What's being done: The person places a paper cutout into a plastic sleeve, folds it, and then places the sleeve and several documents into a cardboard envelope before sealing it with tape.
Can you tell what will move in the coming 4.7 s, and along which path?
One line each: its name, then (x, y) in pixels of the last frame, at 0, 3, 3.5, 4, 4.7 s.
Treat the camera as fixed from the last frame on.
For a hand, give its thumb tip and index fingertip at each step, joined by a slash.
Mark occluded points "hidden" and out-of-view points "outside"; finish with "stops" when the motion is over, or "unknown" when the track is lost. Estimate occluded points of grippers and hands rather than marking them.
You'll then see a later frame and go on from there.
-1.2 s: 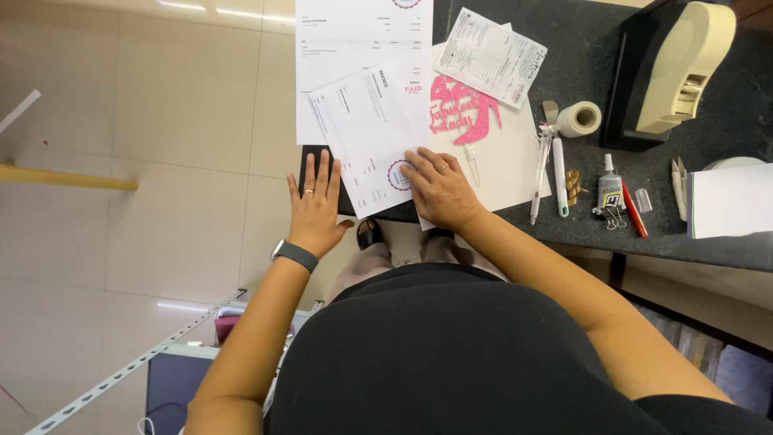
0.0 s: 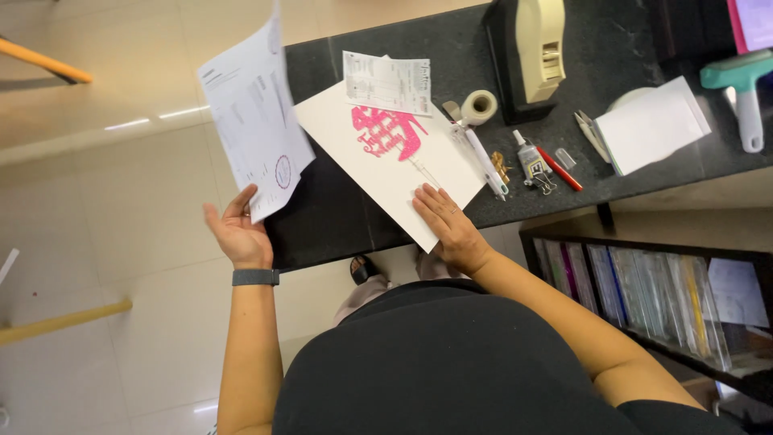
left hand: (208, 208)/(252, 185) (472, 265)/(479, 261) (652, 191)/(632, 186) (664, 192)/(663, 189) (715, 178)/(715, 175)
right hand: (426, 225)/(412, 200) (639, 167)/(628, 173) (655, 199)/(654, 198) (678, 187)/(683, 192) (654, 191)/(659, 194)

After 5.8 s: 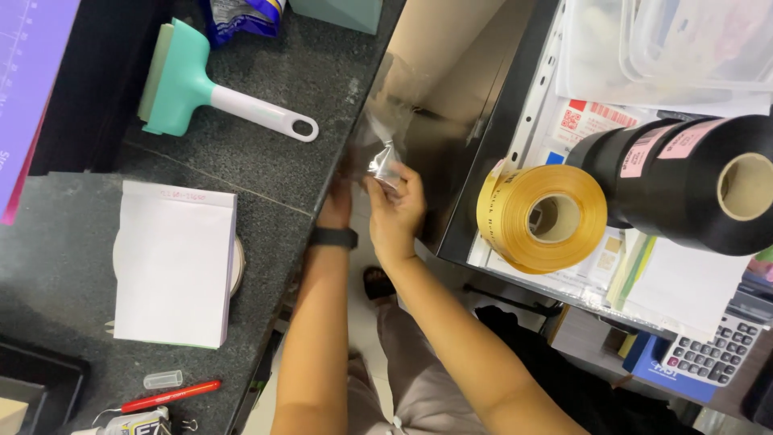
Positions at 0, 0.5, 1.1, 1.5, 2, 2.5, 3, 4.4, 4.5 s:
clear plastic sleeve: (389, 130) (384, 135) (395, 213) (403, 266) (414, 335) outside outside outside outside
left hand: (348, 162)/(350, 148) (346, 165)/(345, 158) (326, 188)/(323, 178) (350, 207)/(345, 198) (406, 366)/(395, 369) outside outside outside outside
right hand: (368, 179)/(383, 172) (372, 160)/(410, 142) (330, 164)/(349, 110) (333, 135)/(350, 82) (337, 89)/(355, 39) (339, 231)/(343, 215) outside outside outside

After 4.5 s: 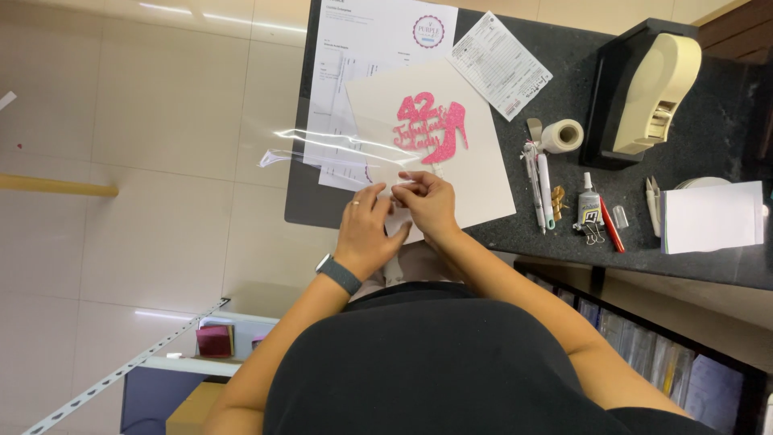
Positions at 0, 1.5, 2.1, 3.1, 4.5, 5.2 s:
white card with pink cutout and brown back: (430, 150) (442, 158) (445, 162) (422, 101) (498, 209) (500, 209)
clear plastic sleeve: (338, 151) (368, 159) (343, 141) (325, 156) (359, 151) (356, 153)
left hand: (405, 222)/(389, 213) (400, 218)/(392, 207) (352, 199)/(355, 166) (397, 207)/(384, 169) (396, 197)/(409, 139) (400, 182)/(411, 126)
right hand: (395, 188)/(401, 174) (424, 113)/(415, 69) (451, 97)/(444, 66) (502, 56)/(487, 36) (576, 228)/(584, 218) (578, 224)/(582, 214)

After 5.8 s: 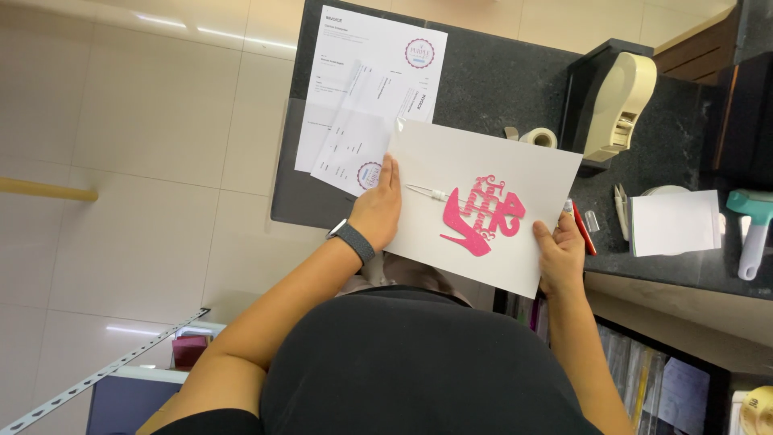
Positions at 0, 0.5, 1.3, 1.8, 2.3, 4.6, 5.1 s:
white card with pink cutout and brown back: (476, 204) (417, 180) (389, 129) (394, 88) stops
clear plastic sleeve: (344, 163) (384, 171) (398, 131) (400, 89) stops
small printed receipt slip: (492, 120) (492, 120) (492, 120) (492, 120) (492, 120) (452, 66) (406, 22)
left hand: (381, 213)/(393, 168) (419, 210)/(439, 159) (439, 201)/(480, 145) (178, 122)/(179, 81) (152, 41)/(172, 18) unknown
right hand: (537, 219)/(543, 209) (489, 194)/(488, 180) (458, 172)/(462, 160) (516, 131)/(522, 119) (413, 59)/(420, 33) (465, 50)/(469, 48) (399, 25)/(398, 26)

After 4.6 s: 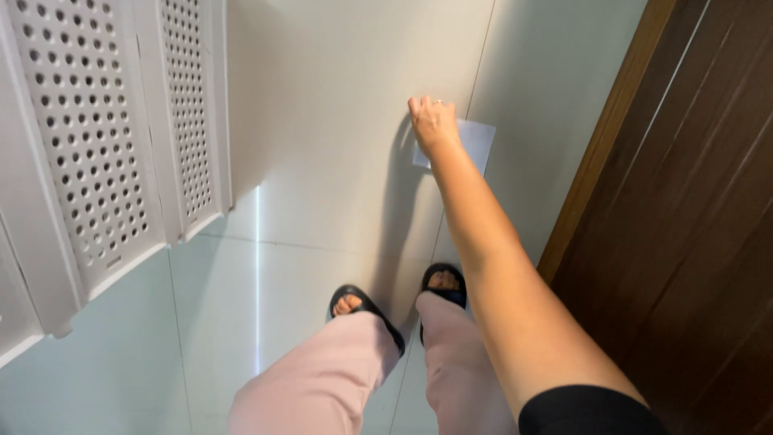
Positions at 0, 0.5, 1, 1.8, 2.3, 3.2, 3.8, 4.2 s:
small printed receipt slip: (461, 146) (413, 244) (507, 434) outside outside outside outside outside
right hand: (423, 117)/(418, 109) (427, 262)/(429, 263) outside outside outside outside outside outside

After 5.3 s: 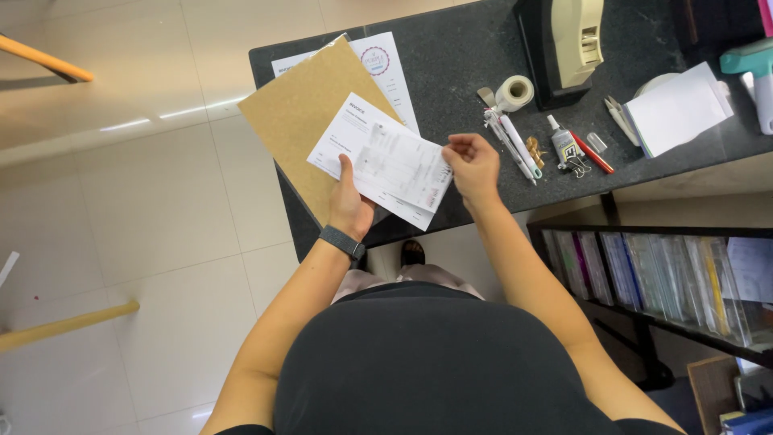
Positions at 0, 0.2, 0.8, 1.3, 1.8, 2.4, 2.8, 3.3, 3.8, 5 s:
white card with pink cutout and brown back: (320, 127) (320, 127) (320, 127) (320, 127) (320, 127) (320, 127) (355, 147) (347, 143) (331, 138) hidden
clear plastic sleeve: (324, 132) (324, 132) (324, 132) (324, 132) (324, 132) (324, 132) (360, 153) (351, 148) (334, 143) hidden
small invoice sheet: (377, 161) (374, 159) (410, 142) (481, 142) (501, 155) (493, 161) (490, 165) (491, 163) (399, 179) outside
small printed receipt slip: (405, 166) (387, 163) (420, 154) (483, 149) (503, 163) (494, 170) (492, 172) (494, 170) (409, 186) hidden
left hand: (341, 153)/(361, 149) (370, 158)/(358, 149) (419, 200)/(393, 174) (375, 250)/(380, 215) (379, 251)/(373, 233) (370, 237)/(366, 237) (374, 239)/(366, 233) (369, 230)/(363, 227) (368, 236)/(373, 226) (536, 342)/(542, 337)
right hand: (443, 150)/(451, 135) (428, 153)/(435, 139) (440, 173)/(450, 157) (495, 179)/(511, 164) (512, 189)/(531, 174) (508, 191)/(525, 178) (508, 194)/(524, 182) (510, 192)/(526, 180) (447, 158)/(447, 143) outside

